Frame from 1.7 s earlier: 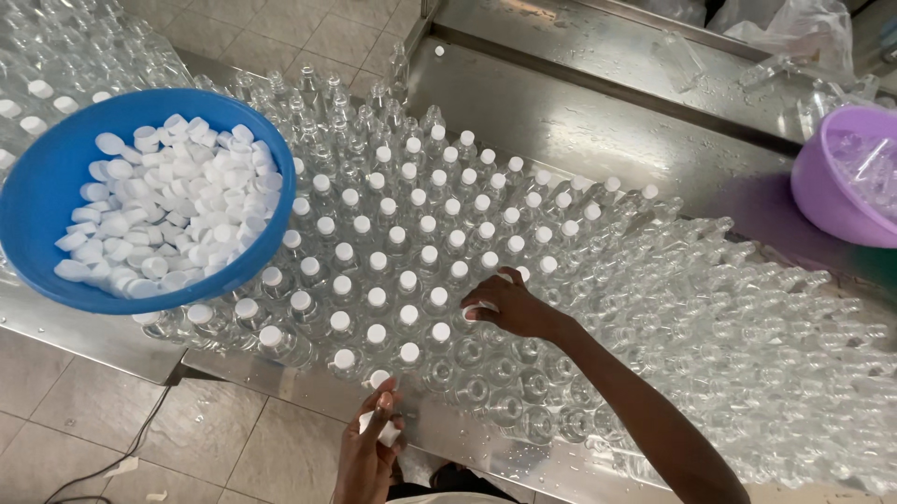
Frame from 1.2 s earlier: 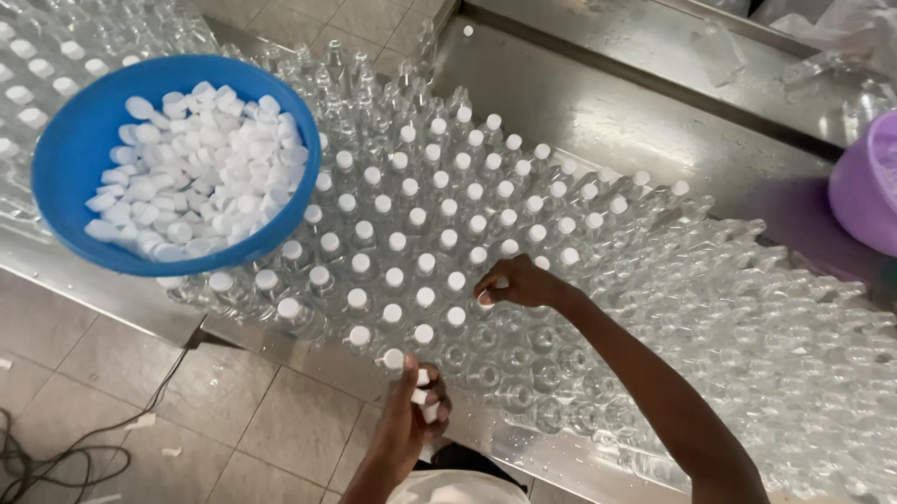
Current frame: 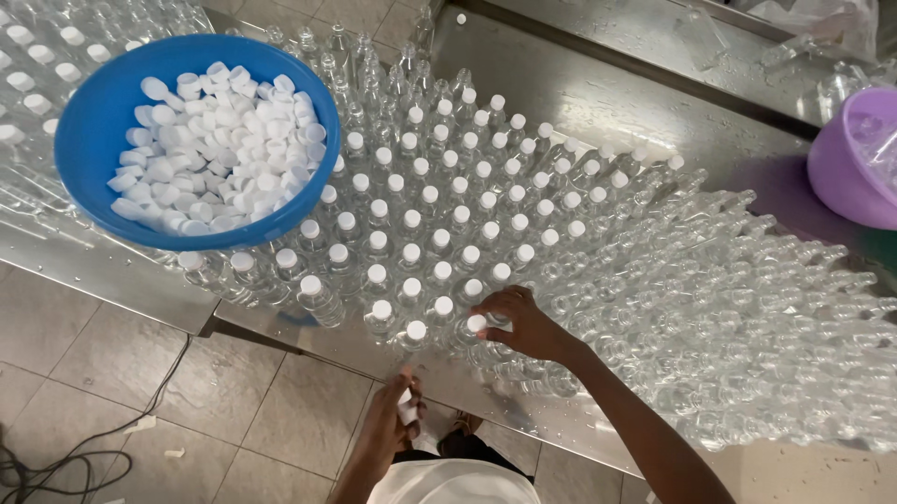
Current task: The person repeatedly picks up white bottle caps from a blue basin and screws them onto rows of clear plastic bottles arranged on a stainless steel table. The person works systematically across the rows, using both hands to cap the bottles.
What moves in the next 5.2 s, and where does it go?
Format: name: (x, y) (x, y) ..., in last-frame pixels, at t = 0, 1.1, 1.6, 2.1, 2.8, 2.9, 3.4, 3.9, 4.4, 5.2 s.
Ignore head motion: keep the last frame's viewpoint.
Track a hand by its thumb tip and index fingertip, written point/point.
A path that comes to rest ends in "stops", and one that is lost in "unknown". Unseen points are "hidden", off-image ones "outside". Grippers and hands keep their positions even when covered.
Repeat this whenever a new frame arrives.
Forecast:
white bottle cap: hidden (444, 370) (508, 313) (505, 307) stops
white bottle cap: hidden hidden hidden hidden (484, 363) (498, 367) (534, 293) stops
white bottle cap: hidden hidden hidden hidden hidden hidden (492, 382) (491, 377) (517, 348) (555, 269)
handful of white bottle caps: (408, 406) (449, 394) (469, 404) (450, 397) (479, 392) (488, 395) hidden hidden hidden hidden
left hand: (406, 369)/(417, 393) (428, 352)/(465, 374) (478, 388)/(482, 384) (447, 365)/(465, 364) (489, 357)/(482, 333) (503, 367)/(493, 330) (500, 383)/(505, 373) (503, 379)/(493, 364) (518, 343)/(505, 355) (454, 373)/(455, 365)
right hand: (481, 336)/(471, 315) (471, 331)/(468, 310) (505, 324)/(503, 306) (507, 304)/(499, 300) (506, 334)/(497, 312) (510, 382)/(492, 344) (533, 300)/(529, 284) (525, 297)/(519, 292) (528, 360)/(521, 323) (557, 280)/(545, 264)

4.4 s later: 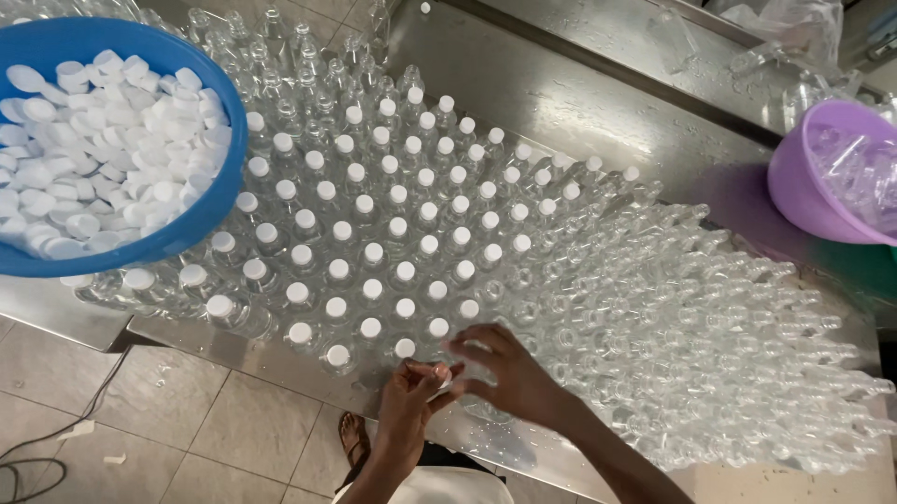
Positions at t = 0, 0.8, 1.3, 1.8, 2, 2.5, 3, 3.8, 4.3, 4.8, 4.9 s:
white bottle cap: (443, 374) (493, 284) stops
handful of white bottle caps: hidden hidden hidden hidden hidden hidden hidden (73, 117) (89, 129) (102, 124) (101, 126)
left hand: (444, 369)/(431, 380) (378, 398)/(382, 388) (223, 360)/(234, 348) (127, 146)/(111, 111) (180, 129)/(182, 79) (206, 127)/(179, 103) (230, 154)/(201, 116) (67, 78)/(95, 101) (25, 61)/(97, 92) (51, 60)/(106, 82) (66, 72)/(109, 94)
right hand: (454, 387)/(447, 347) (496, 295)/(486, 277) (487, 289)/(480, 288) (489, 292)/(480, 280) (489, 287)/(483, 276) (484, 282)/(476, 281) (481, 286)/(475, 276) (360, 234)/(357, 207) (44, 96)/(65, 70) (70, 103)/(72, 70) (61, 95)/(74, 54)

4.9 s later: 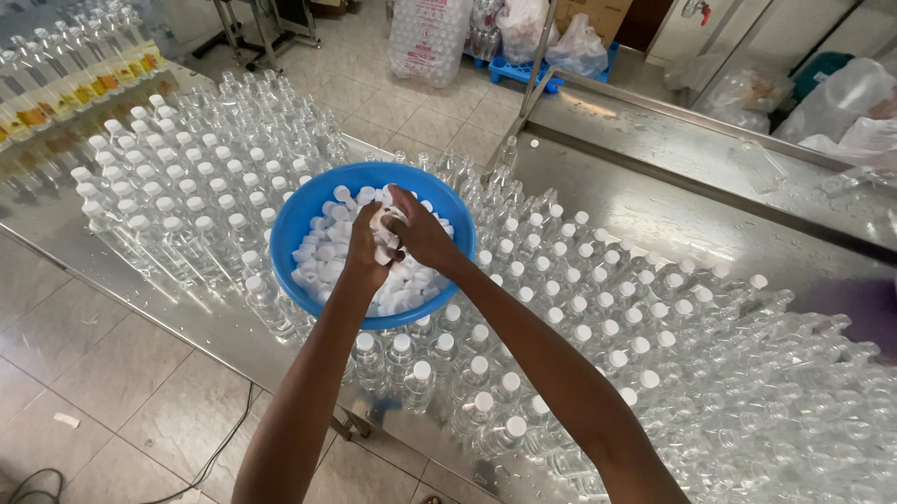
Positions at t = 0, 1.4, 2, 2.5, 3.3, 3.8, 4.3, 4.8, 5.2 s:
handful of white bottle caps: (387, 231) (392, 255) (539, 438) (551, 452) outside (635, 470) (635, 456) (631, 453) (639, 448)
white bottle cap: hidden (729, 353) (693, 332) stops
white bottle cap: hidden hidden hidden hidden (689, 480) (732, 316) (715, 321) stops
left hand: (380, 198)/(388, 211) (386, 241)/(392, 223) (526, 409)/(530, 394) (540, 425)/(546, 412) (678, 482)/(684, 480) (634, 441)/(637, 430) (625, 427)/(634, 416) (622, 425)/(627, 414) (633, 422)/(638, 413)
right hand: (383, 212)/(385, 187) (713, 355)/(714, 338) (688, 334)/(677, 330) (680, 328)/(671, 330) (684, 488)/(658, 465) (721, 326)/(717, 310) (710, 329)/(702, 313) (704, 320)/(691, 318) (707, 320)/(694, 314)

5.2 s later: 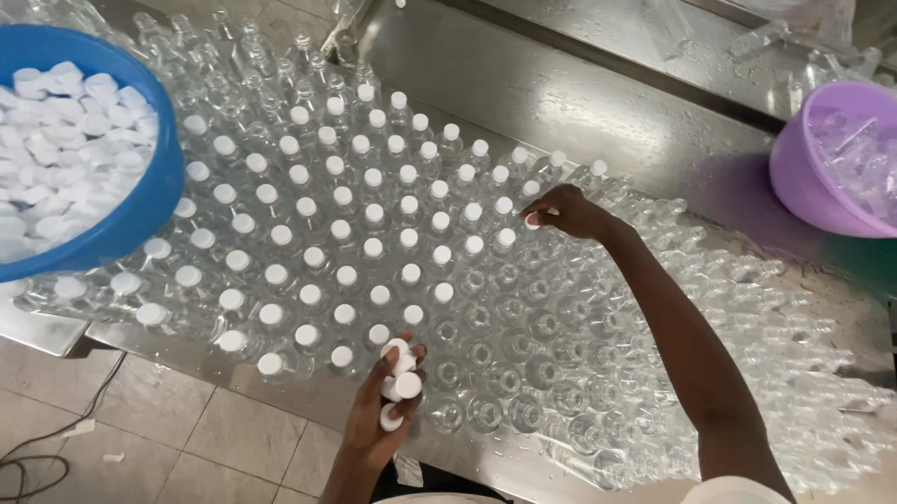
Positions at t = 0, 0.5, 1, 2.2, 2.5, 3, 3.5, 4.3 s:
handful of white bottle caps: (399, 379) (418, 389) (395, 394) (414, 374) (433, 383) (450, 401) (415, 400) (411, 392)
white bottle cap: hidden (437, 387) (588, 183) (570, 184) stops
white bottle cap: hidden hidden hidden hidden hidden (500, 314) (560, 204) (555, 207)
left hand: (393, 353)/(411, 340) (419, 355)/(433, 339) (397, 374)/(401, 361) (419, 356)/(424, 343) (441, 363)/(451, 345) (462, 384)/(480, 358) (422, 375)/(432, 364) (417, 367)/(425, 357)
right hand: (532, 220)/(521, 214) (440, 399)/(425, 370) (571, 189)/(579, 173) (569, 181)/(566, 180) (513, 263)/(496, 245) (514, 320)/(499, 296) (549, 211)/(555, 197) (556, 205)/(547, 202)

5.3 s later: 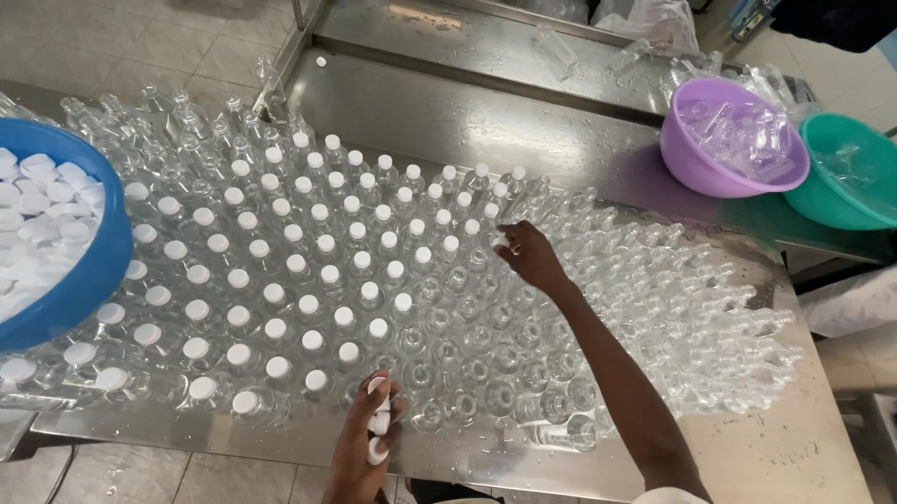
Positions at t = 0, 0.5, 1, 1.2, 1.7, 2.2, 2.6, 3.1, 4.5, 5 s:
handful of white bottle caps: (378, 416) (336, 434) (334, 433) (344, 426) (396, 431) (353, 450) (335, 452) (352, 436) (358, 437) (371, 419)
white bottle cap: hidden hidden hidden hidden (410, 372) (480, 249) (479, 253) (477, 252) hidden hidden
left hand: (381, 386)/(384, 375) (333, 404)/(337, 395) (331, 398)/(335, 390) (330, 391)/(354, 382) (384, 387)/(419, 382) (355, 412)/(371, 395) (337, 411)/(351, 398) (345, 392)/(366, 397) (346, 391)/(372, 396) (354, 381)/(381, 379)
right hand: (494, 248)/(493, 230) (494, 240)/(493, 233) (502, 244)/(497, 238) (491, 241)/(498, 228) (413, 383)/(399, 354) (468, 258)/(479, 245) (474, 250)/(473, 249) (473, 249)/(474, 249) (456, 273)/(451, 271) (452, 269)/(449, 269)

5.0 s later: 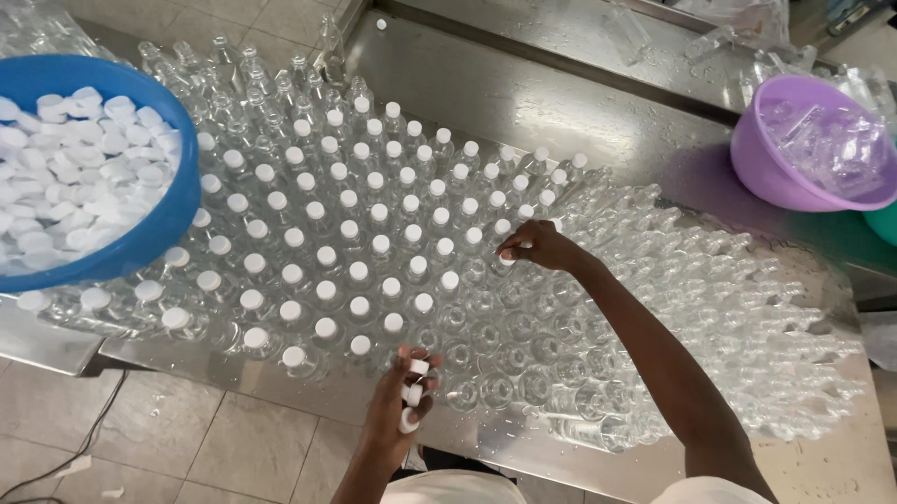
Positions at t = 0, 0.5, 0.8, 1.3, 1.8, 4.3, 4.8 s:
handful of white bottle caps: (413, 395) (431, 411) (402, 419) (311, 446) (358, 409) (356, 421) (394, 484)
white bottle cap: (419, 367) (434, 379) (473, 277) (476, 266) (473, 264) hidden (479, 276)
left hand: (401, 356)/(425, 357) (417, 351)/(442, 369) (381, 368)/(405, 376) (294, 414)/(303, 417) (360, 388)/(359, 376) (349, 400)/(381, 380) (365, 427)/(399, 388)
right hand: (502, 255)/(498, 254) (440, 383)/(431, 363) (472, 287)/(470, 269) (475, 264)/(473, 261) (474, 263)/(470, 262) (432, 347)/(430, 322) (405, 422)/(391, 405)

